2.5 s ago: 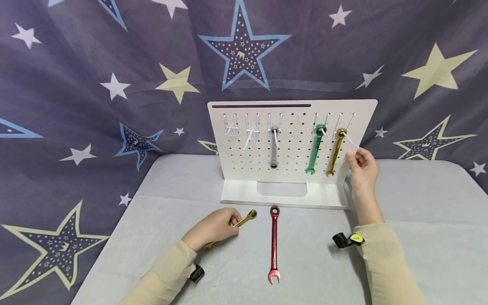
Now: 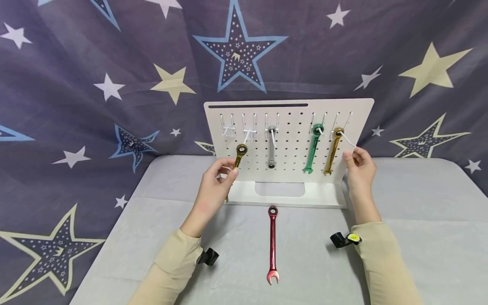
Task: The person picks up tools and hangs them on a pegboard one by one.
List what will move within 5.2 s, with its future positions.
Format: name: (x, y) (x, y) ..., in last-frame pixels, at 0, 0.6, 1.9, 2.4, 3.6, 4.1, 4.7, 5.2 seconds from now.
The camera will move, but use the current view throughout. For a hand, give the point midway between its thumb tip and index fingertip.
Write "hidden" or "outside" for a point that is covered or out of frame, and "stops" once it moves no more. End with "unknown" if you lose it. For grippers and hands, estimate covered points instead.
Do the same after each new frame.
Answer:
gold combination wrench: (234, 174) (236, 168) (246, 158) (249, 153) stops
red combination wrench: (273, 244) (273, 244) (273, 244) (273, 244) (273, 244) (273, 244) (270, 243) (255, 236)
left hand: (233, 166) (235, 160) (245, 150) (245, 150) (260, 199) (268, 218) (269, 225) (260, 221)

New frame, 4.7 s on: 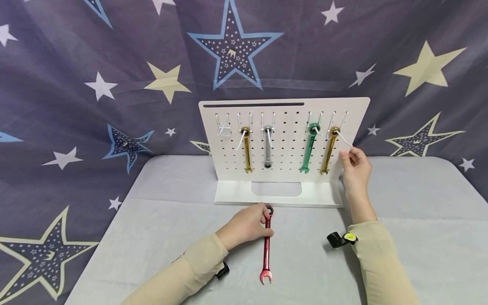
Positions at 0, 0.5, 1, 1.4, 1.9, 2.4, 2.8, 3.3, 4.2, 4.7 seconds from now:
red combination wrench: (267, 244) (252, 237) (249, 234) (243, 226) (227, 212) (218, 196) (217, 179) (216, 168) (221, 158) (223, 156)
left hand: (265, 225) (257, 221) (254, 220) (248, 211) (234, 195) (222, 178) (216, 164) (214, 151) (218, 143) (220, 143)

